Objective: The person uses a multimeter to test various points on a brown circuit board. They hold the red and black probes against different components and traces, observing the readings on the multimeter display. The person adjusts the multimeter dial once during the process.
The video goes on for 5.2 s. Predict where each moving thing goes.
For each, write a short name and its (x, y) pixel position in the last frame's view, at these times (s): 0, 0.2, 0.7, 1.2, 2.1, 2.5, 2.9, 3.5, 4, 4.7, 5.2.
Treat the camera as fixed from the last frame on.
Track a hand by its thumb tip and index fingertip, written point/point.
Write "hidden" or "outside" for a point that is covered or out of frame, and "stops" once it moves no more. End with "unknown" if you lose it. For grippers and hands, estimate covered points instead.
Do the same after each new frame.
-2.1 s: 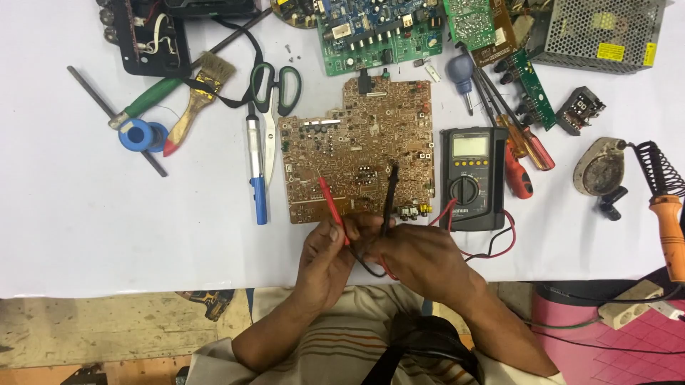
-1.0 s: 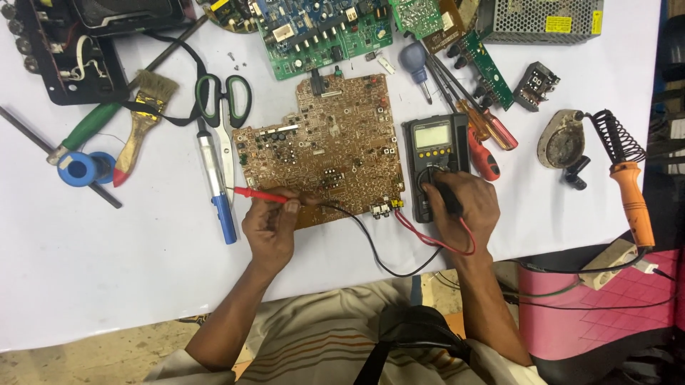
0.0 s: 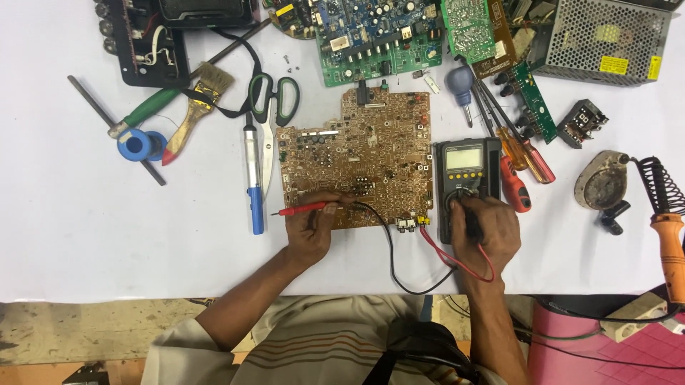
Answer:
red multimeter probe: (308, 207) (309, 212) (303, 198) (361, 181) (361, 208) (359, 191) (365, 189) (367, 189) (359, 191) stops
black multimeter probe: (471, 220) (469, 224) (502, 234) (399, 181) (389, 196) (422, 193) (420, 195) (415, 196) (401, 205) stops
left hand: (333, 205)/(339, 196) (333, 209)/(339, 202) (323, 204)/(334, 187) (356, 185)/(367, 217) (359, 206)/(374, 197) (359, 192)/(369, 173) (362, 192)/(374, 176) (362, 192)/(376, 177) (354, 193)/(365, 178) (358, 197)/(369, 184) (360, 195)/(371, 182)
right hand: (453, 201)/(462, 203) (456, 199)/(460, 206) (497, 227)/(498, 202) (383, 182)/(381, 168) (369, 196)/(369, 184) (418, 191)/(404, 171) (413, 196)/(401, 179) (409, 195)/(403, 184) (391, 205)/(387, 196) (395, 200)/(389, 189) (395, 198)/(392, 190)

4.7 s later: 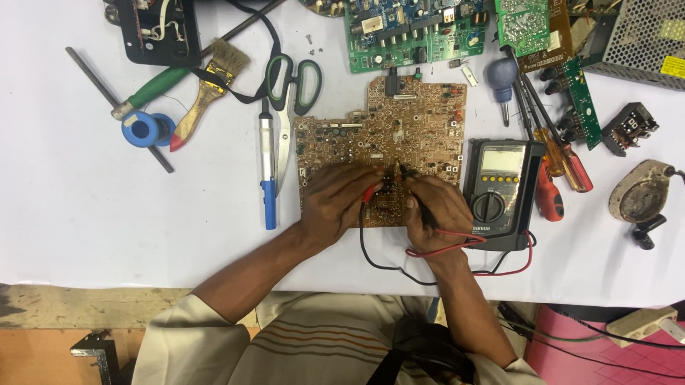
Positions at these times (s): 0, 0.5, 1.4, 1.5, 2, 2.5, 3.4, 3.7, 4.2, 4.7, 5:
left hand: (372, 191)/(384, 176) (373, 188)/(386, 174) (371, 188)/(384, 173) (369, 188)/(381, 172) (367, 187)/(379, 172) (369, 186)/(379, 172) (374, 178)/(379, 165) (376, 175)/(379, 167) stops
right hand: (411, 195)/(405, 183) (411, 194)/(408, 184) (413, 192)/(409, 183) (412, 192)/(409, 182) (416, 191)/(414, 182) (418, 191)/(415, 181) (419, 195)/(417, 174) (420, 192)/(415, 175) (415, 196)/(411, 183) stops

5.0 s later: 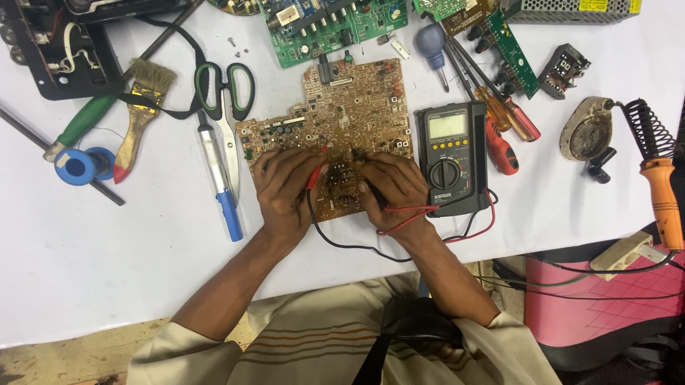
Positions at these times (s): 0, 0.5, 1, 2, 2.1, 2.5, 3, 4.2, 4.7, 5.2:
red multimeter probe: (317, 172) (316, 173) (319, 176) (328, 181) (326, 180) (327, 181) (327, 181) (344, 192) stops
black multimeter probe: (371, 183) (371, 185) (373, 184) (366, 190) (363, 187) (366, 185) (367, 185) (360, 197) stops
left hand: (324, 167)/(324, 160) (324, 168)/(324, 159) (330, 171)/(330, 162) (336, 179)/(337, 166) (334, 178)/(335, 165) (334, 178)/(334, 167) (332, 180)/(333, 167) (345, 177)/(354, 174) (348, 183)/(352, 173) (347, 185)/(353, 174)
right hand: (362, 180)/(355, 167) (359, 179)/(355, 169) (360, 180)/(357, 169) (356, 189)/(350, 175) (355, 189)/(351, 175) (357, 187)/(354, 171) (357, 186)/(353, 171) (441, 178)/(441, 177) (440, 173)/(457, 185) (448, 172)/(453, 188)

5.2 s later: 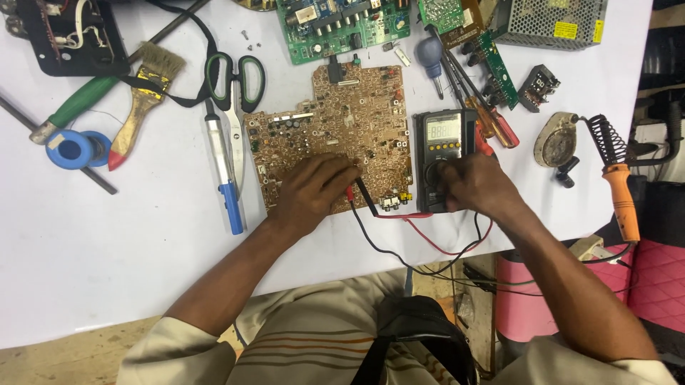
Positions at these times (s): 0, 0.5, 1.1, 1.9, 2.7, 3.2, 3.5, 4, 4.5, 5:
red multimeter probe: (349, 189) (352, 189) (349, 190) (338, 179) (345, 167) stops
black multimeter probe: (365, 194) (368, 192) (359, 194) (394, 167) (383, 166) (380, 168) (379, 167) (380, 168) stops
left hand: (354, 180)/(359, 170) (358, 179)/(362, 171) (353, 178)/(356, 175) (343, 175)/(351, 165) (345, 166)/(353, 154) (342, 164)/(349, 147) (340, 168)/(347, 151) (340, 170)/(348, 155) stops
right hand: (441, 174)/(444, 190) (456, 175)/(461, 189) (368, 201)/(362, 183) (392, 163)/(386, 155) (368, 163)/(369, 153) (368, 164)/(364, 154) (372, 164)/(366, 153) (371, 168)/(367, 156) stops

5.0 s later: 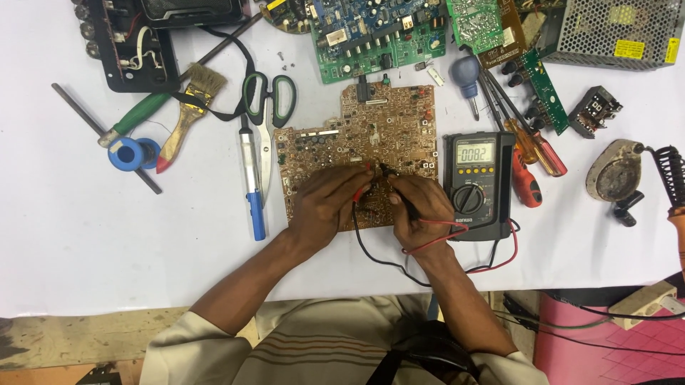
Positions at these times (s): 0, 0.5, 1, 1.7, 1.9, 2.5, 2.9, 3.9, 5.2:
red multimeter probe: (362, 188) (353, 178) (354, 179) (350, 180) (349, 179) (348, 181) (350, 184) stops
black multimeter probe: (401, 195) (407, 184) (395, 181) (396, 183) (396, 185) (397, 185) stops
left hand: (362, 188)/(371, 174) (351, 176)/(361, 166) (355, 176)/(365, 167) (351, 179)/(360, 170) (352, 178)/(360, 169) (353, 181)/(359, 171) (355, 185)/(360, 176) stops
right hand: (394, 193)/(389, 180) (400, 184)/(395, 168) (384, 181)/(382, 168) (386, 182)/(382, 169) (387, 183)/(382, 172) (387, 183)/(384, 171) (390, 185)/(387, 176) (393, 183)/(389, 177) (394, 180)/(389, 172)

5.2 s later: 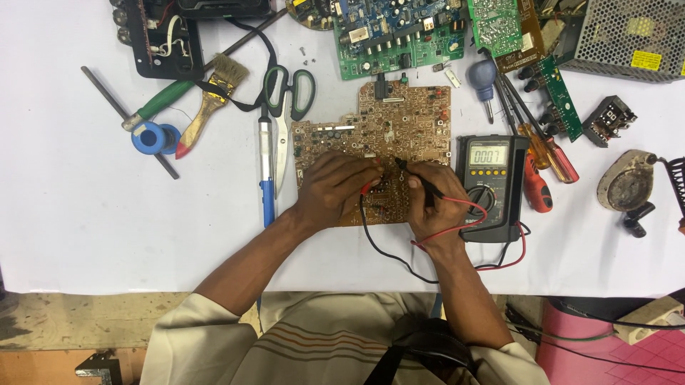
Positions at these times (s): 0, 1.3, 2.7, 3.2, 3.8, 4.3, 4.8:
red multimeter probe: (370, 183) (371, 183) (370, 181) (367, 178) (363, 174) (355, 171) (354, 170)
black multimeter probe: (421, 180) (419, 180) (420, 179) (428, 175) (406, 173) (410, 167) (409, 165)
left hand: (370, 182)/(381, 173) (372, 180)/(383, 170) (373, 181)/(381, 171) (373, 181)/(380, 169) (367, 173)/(374, 161) (356, 171)/(365, 159) (356, 166)/(363, 159)
right hand: (413, 175)/(408, 167) (410, 176)/(406, 169) (413, 177)/(407, 168) (421, 171)/(416, 162) (396, 170)/(392, 159) (404, 165)/(398, 154) (402, 165)/(396, 154)

